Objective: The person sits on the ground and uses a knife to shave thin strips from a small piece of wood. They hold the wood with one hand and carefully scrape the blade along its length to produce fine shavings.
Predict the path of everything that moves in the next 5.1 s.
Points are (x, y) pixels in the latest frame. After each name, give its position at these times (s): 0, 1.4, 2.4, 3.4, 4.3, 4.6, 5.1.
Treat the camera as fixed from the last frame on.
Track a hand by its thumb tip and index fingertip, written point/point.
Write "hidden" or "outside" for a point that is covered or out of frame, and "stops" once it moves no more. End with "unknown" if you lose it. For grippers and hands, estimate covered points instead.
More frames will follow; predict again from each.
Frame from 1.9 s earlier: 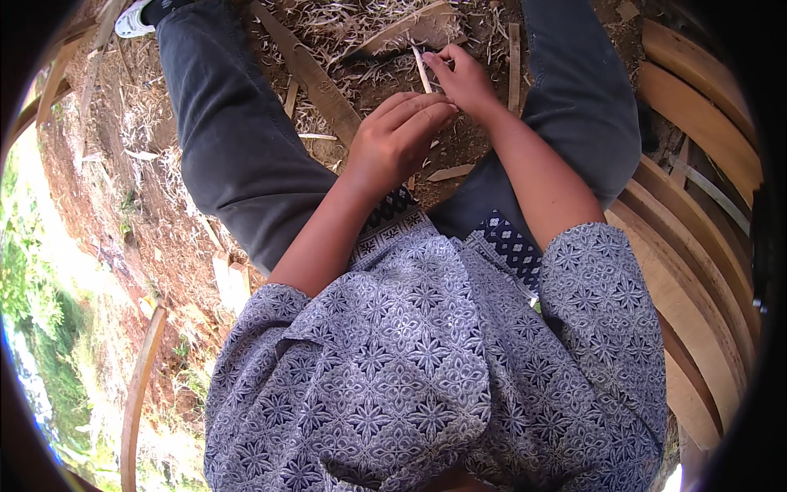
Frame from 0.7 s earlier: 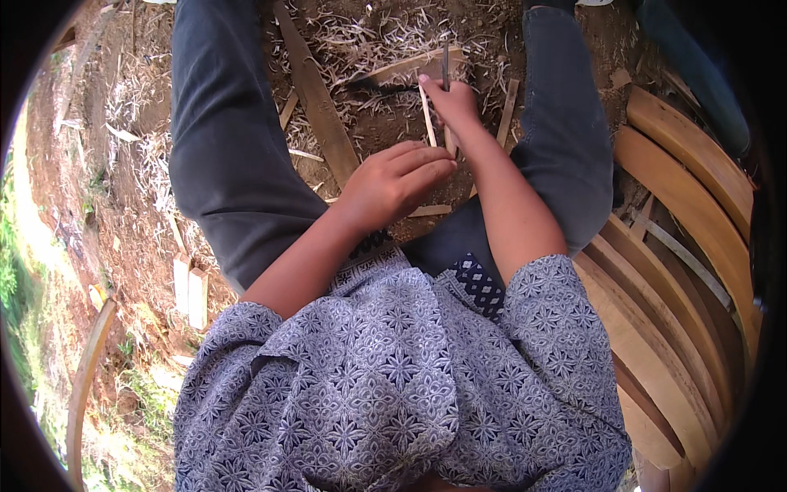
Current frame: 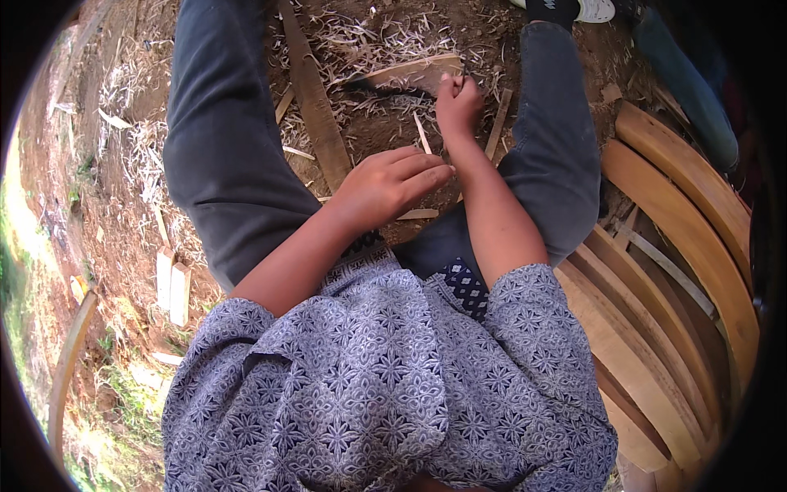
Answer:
thin pale wooden strip: (424, 140) (424, 126) stops
curved knife with wooden handle: (456, 86) (431, 113) (437, 118) (437, 111) (418, 123) (432, 115) (428, 115)
left hand: (426, 189)/(448, 171) (426, 181)/(452, 163) (416, 167)/(442, 158) (428, 167)/(433, 153) stops
right hand: (443, 77)/(450, 84) (436, 105)/(431, 137) (437, 112)/(432, 135) (432, 103)/(419, 128) (427, 108)/(422, 135) (430, 109)/(426, 136) (434, 108)/(429, 132)

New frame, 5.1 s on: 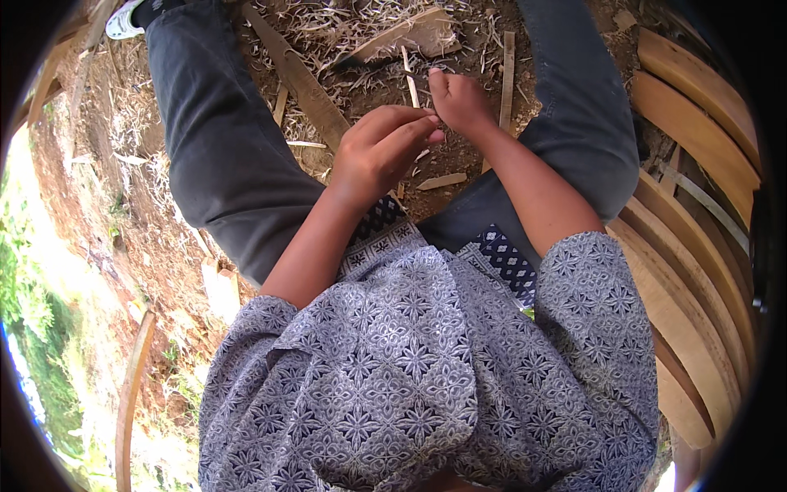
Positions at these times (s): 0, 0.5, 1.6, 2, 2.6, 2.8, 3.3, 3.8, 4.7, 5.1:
curved knife with wooden handle: (430, 77) (446, 73) (422, 89) (451, 74) (452, 70) (421, 81) (424, 75) (424, 68) (448, 69) (417, 69)
left hand: (433, 135)/(435, 121) (431, 133)/(431, 118) (433, 134)/(431, 119) (430, 131)/(429, 116) (432, 133)/(429, 118) (435, 136)/(431, 121) (433, 137)/(433, 123) (430, 131)/(428, 117) (414, 121)/(402, 111) (414, 123)/(403, 113)

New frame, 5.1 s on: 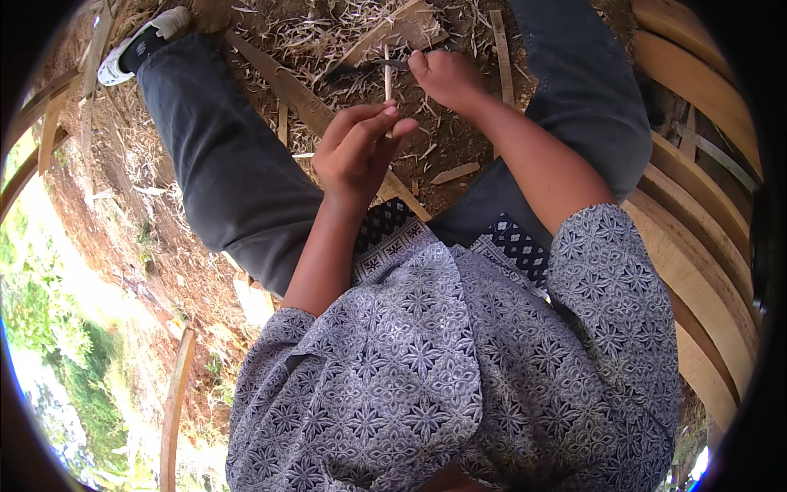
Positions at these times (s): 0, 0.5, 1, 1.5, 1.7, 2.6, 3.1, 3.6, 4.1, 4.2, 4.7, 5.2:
thin pale wooden strip: (389, 89) (390, 85) (391, 87) (391, 86) (389, 86) (387, 88) (391, 90) (279, 113) (318, 470) outside outside outside
curved knife with wooden handle: (409, 64) (400, 69) (409, 65) (406, 64) (438, 49) (414, 51) (437, 49) (484, 55) (633, 384) (625, 411) (623, 463) (607, 474)
left hand: (408, 123)/(392, 116) (412, 122)/(398, 113) (414, 125)/(398, 116) (411, 125)/(397, 112) (409, 124)/(394, 114) (409, 121)/(392, 116) (414, 128)/(399, 120) (158, 250)/(168, 220) (189, 459)/(141, 423) (204, 478)/(162, 454) outside outside
right hand: (415, 53)/(428, 77) (412, 55)/(423, 78) (422, 53)/(432, 73) (411, 50)/(427, 69) (438, 46)/(448, 64) (427, 46)/(439, 62) (438, 46)/(449, 61) (448, 22)/(414, 44) (594, 414)/(570, 374) (594, 438)/(577, 406) outside/(592, 461) outside/(541, 483)

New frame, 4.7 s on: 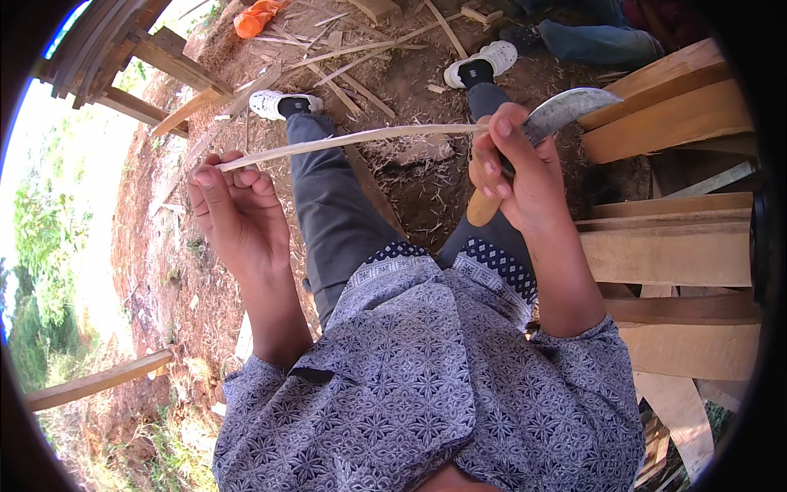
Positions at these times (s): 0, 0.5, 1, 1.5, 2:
thin pale wooden strip: (343, 140) (323, 147) (280, 172) (321, 140) (398, 161)
curved knife with wooden handle: (525, 135) (509, 133) (490, 127) (476, 116) (450, 164)
left hand: (195, 181)/(212, 158) (173, 211)/(189, 184) (161, 247)/(162, 219) (242, 183)/(239, 175) (392, 171)/(389, 166)
right hand: (496, 115)/(489, 137) (488, 105)/(449, 132) (464, 108)/(436, 130) (456, 94)/(438, 115) (442, 156)/(444, 180)

